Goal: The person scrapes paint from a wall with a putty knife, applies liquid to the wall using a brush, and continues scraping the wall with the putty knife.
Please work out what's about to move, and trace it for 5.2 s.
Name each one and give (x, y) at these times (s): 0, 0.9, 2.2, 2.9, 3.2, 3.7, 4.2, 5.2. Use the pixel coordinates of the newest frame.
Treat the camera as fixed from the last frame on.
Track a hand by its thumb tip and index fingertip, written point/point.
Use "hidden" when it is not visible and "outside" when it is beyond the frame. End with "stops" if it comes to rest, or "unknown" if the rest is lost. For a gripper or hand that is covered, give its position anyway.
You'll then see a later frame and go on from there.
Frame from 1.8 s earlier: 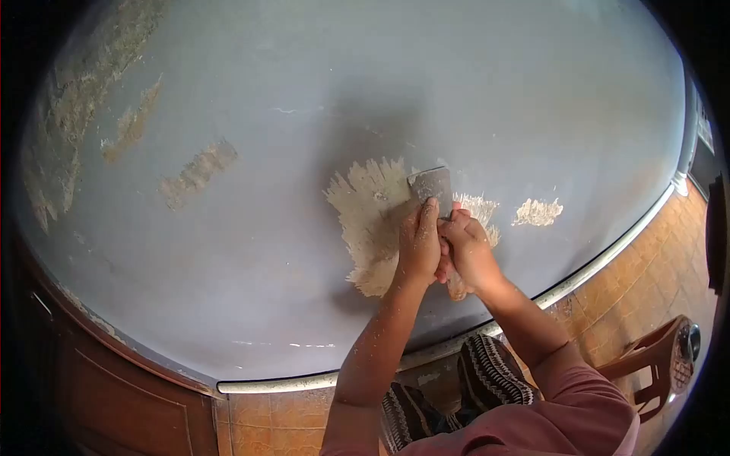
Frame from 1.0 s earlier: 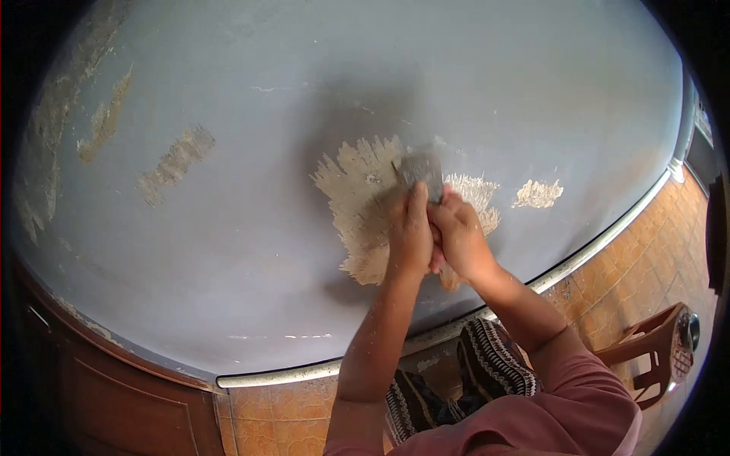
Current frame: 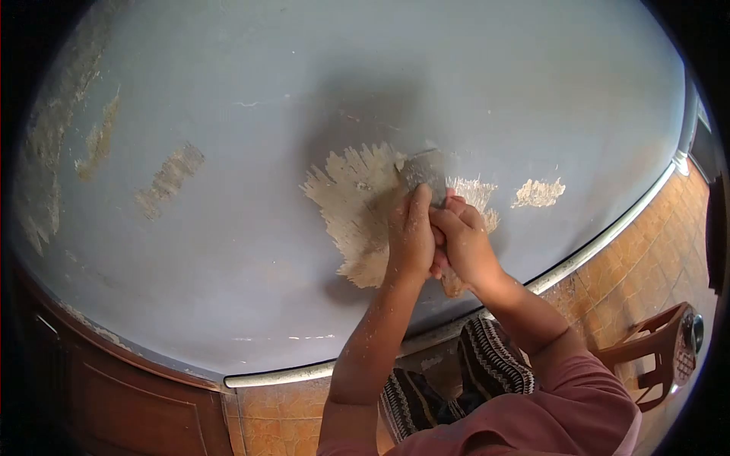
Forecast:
metal putty knife: (430, 192) (440, 177) (453, 214) (451, 207) (447, 185) (446, 200) (440, 179) (415, 199)
left hand: (421, 177)/(438, 198) (434, 175)/(454, 194) (448, 210)/(457, 227) (448, 206)/(458, 217) (443, 183)/(455, 199) (440, 191)/(453, 205) (434, 179)/(451, 197) (408, 193)/(434, 204)
right hand: (434, 209)/(441, 234) (448, 198)/(452, 225) (460, 230)/(461, 255) (457, 226)/(458, 247) (454, 208)/(458, 232) (449, 214)/(451, 236) (446, 203)/(449, 226) (421, 212)/(416, 231)

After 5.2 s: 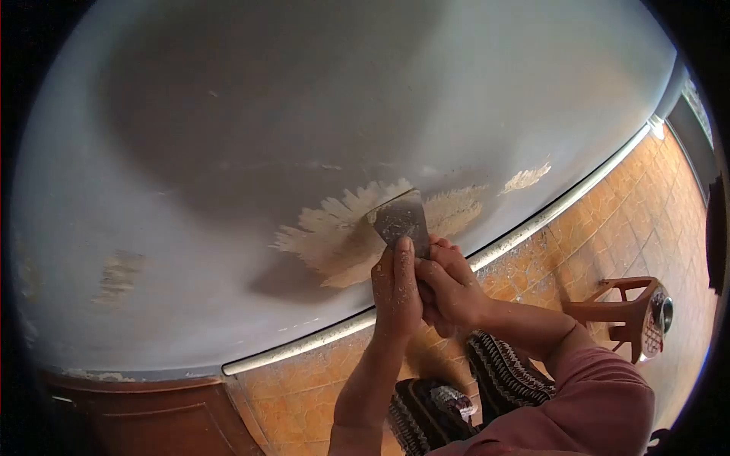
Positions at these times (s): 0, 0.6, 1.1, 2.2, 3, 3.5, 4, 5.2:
metal putty knife: (408, 237) (400, 238) (358, 288) (441, 307) (306, 344) (183, 335) (122, 335) (130, 350)
paintbrush with red-tipped handle: hidden hidden (680, 321) (698, 297) (619, 309) hidden (272, 239) (169, 278)
left hand: (401, 234)/(429, 235) (394, 237)/(423, 240) (349, 259)/(360, 272) (441, 309)/(453, 319) (319, 354)/(338, 359) (190, 379)/(182, 327) (152, 397)/(116, 331) (156, 408)/(131, 353)
right hand: (418, 257)/(412, 278) (413, 264)/(401, 278) (534, 324)/(538, 328) (696, 312)/(701, 296) (614, 326)/(601, 330) unknown

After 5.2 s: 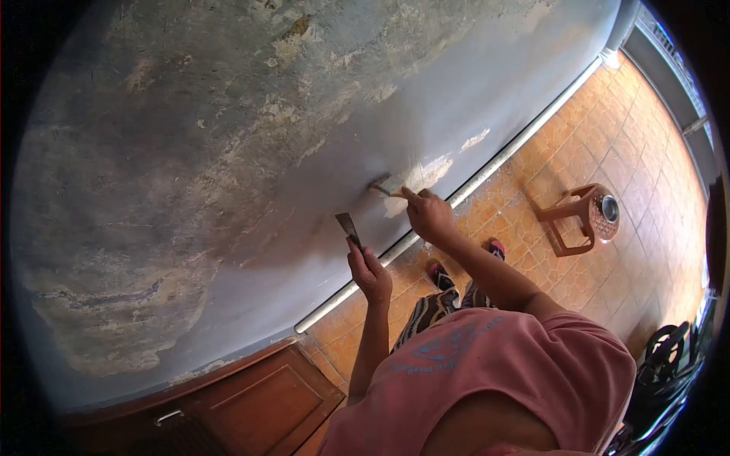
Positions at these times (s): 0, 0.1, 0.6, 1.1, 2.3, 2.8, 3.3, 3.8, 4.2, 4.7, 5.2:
metal putty knife: (352, 236) (354, 235) (356, 230) (333, 220) (331, 243) (342, 237) (344, 231) (343, 227) (340, 231) (340, 231) (324, 247)
paintbrush with red-tipped handle: (394, 193) (396, 173) (414, 196) (436, 112) (400, 210) (421, 112) (453, 143) (442, 175) (470, 85) (429, 184) (385, 159)
left hand: (368, 251)/(350, 239) (368, 250)/(351, 237) (369, 246)/(351, 232) (352, 236)/(323, 222) (351, 255)/(322, 246) (359, 251)/(333, 240) (362, 247)/(336, 234) (362, 243)/(338, 230) (359, 248)/(333, 235) (359, 245)/(334, 233) (344, 259)/(317, 251)
right hand: (414, 205)/(408, 192) (419, 194)/(409, 176) (426, 206)/(420, 193) (455, 145)/(448, 123) (411, 221)/(404, 206) (448, 144)/(439, 123) (464, 153)/(461, 144) (451, 189)/(449, 182) (488, 112)/(484, 96) (439, 192)/(437, 185) (412, 181)/(404, 166)

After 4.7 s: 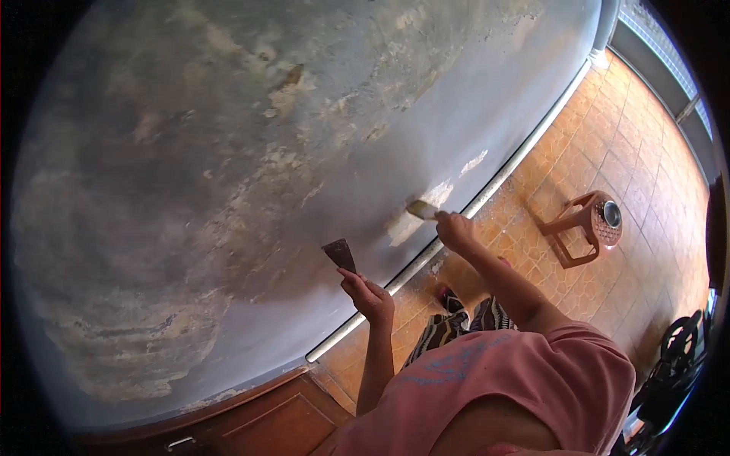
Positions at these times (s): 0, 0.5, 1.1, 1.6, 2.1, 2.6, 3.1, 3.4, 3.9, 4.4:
metal putty knife: (346, 264) (331, 281) (333, 288) (349, 268) (372, 252) (429, 235) (476, 201) (460, 195) (425, 212) (411, 186)
paintbrush with red-tipped handle: (430, 213) (386, 194) (351, 192) (445, 156) (562, 179) (608, 210) stops
left hand: (365, 278)/(340, 267) (351, 292)/(325, 285) (351, 298)/(325, 291) (368, 279)/(360, 271) (384, 248)/(369, 250) (428, 234)/(434, 240) (479, 204)/(481, 202) (461, 198)/(459, 194) (422, 210)/(433, 207) (400, 193)/(409, 180)
right hand: (441, 220)/(439, 213) (413, 214)/(404, 199) (398, 213)/(382, 192) (457, 180)/(450, 166) (562, 196)/(562, 195) (606, 220)/(607, 224) (543, 187)/(536, 183) (470, 204)/(463, 210) (429, 216)/(425, 220) (418, 190)/(415, 198)

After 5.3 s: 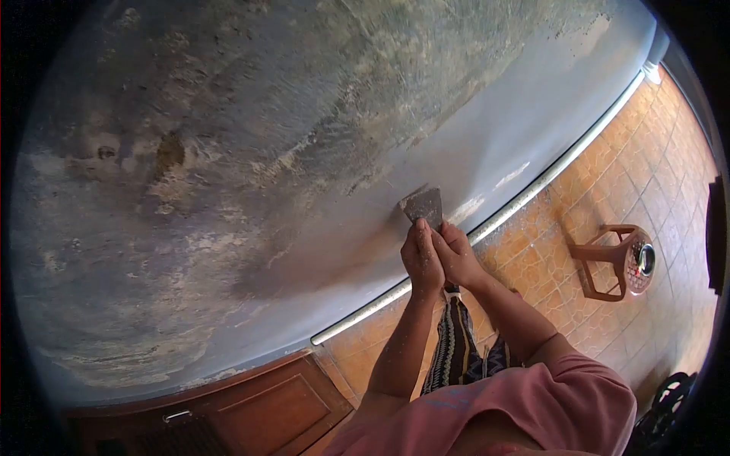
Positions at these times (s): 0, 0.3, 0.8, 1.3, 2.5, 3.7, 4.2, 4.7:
metal putty knife: (428, 221) (426, 218) (421, 207) (437, 207) (405, 215) (388, 219) (390, 218) (394, 208)
left hand: (420, 226)/(434, 223) (416, 220)/(430, 216) (410, 212)/(427, 218) (423, 209)/(445, 209) (416, 225)/(449, 210) (395, 241)/(420, 221) (400, 237)/(419, 232) (403, 233)/(420, 225)
right hand: (428, 232)/(420, 237) (422, 228)/(419, 227) (420, 220)/(414, 220) (436, 221)/(429, 232) (417, 264)/(426, 205) (386, 258)/(407, 209) stops

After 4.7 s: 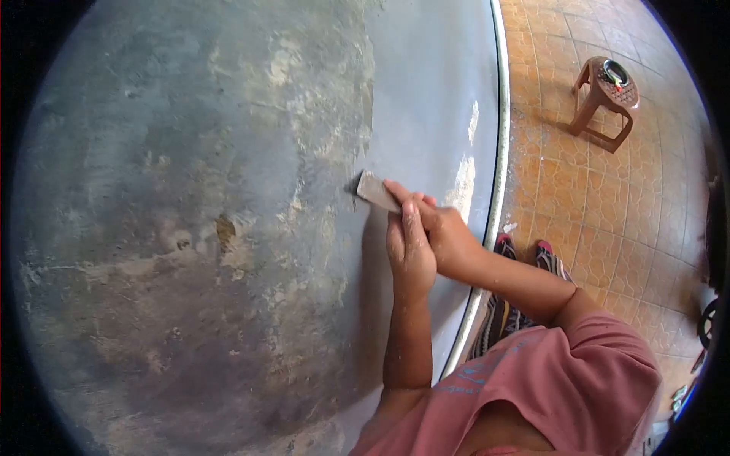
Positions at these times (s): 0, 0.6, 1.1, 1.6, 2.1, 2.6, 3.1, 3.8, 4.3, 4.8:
metal putty knife: (388, 198) (393, 194) (383, 177) (389, 199) (384, 211) (378, 187) (383, 180) (387, 163) (382, 156) (382, 214)
left hand: (404, 206)/(418, 198) (401, 207)/(409, 184) (388, 190)/(411, 177) (392, 209)/(407, 186) (391, 224)/(399, 201) (384, 201)/(407, 188) (388, 194)/(414, 185) (397, 184)/(422, 188) (394, 201)/(410, 190) (384, 228)/(394, 199)
right hand: (405, 230)/(394, 190) (407, 223)/(398, 180) (399, 205)/(392, 163) (404, 224)/(395, 184) (400, 236)/(391, 194) (395, 217)/(389, 170) (400, 208)/(392, 166) (402, 195)/(393, 155) (395, 188)/(393, 144) (404, 242)/(390, 196)

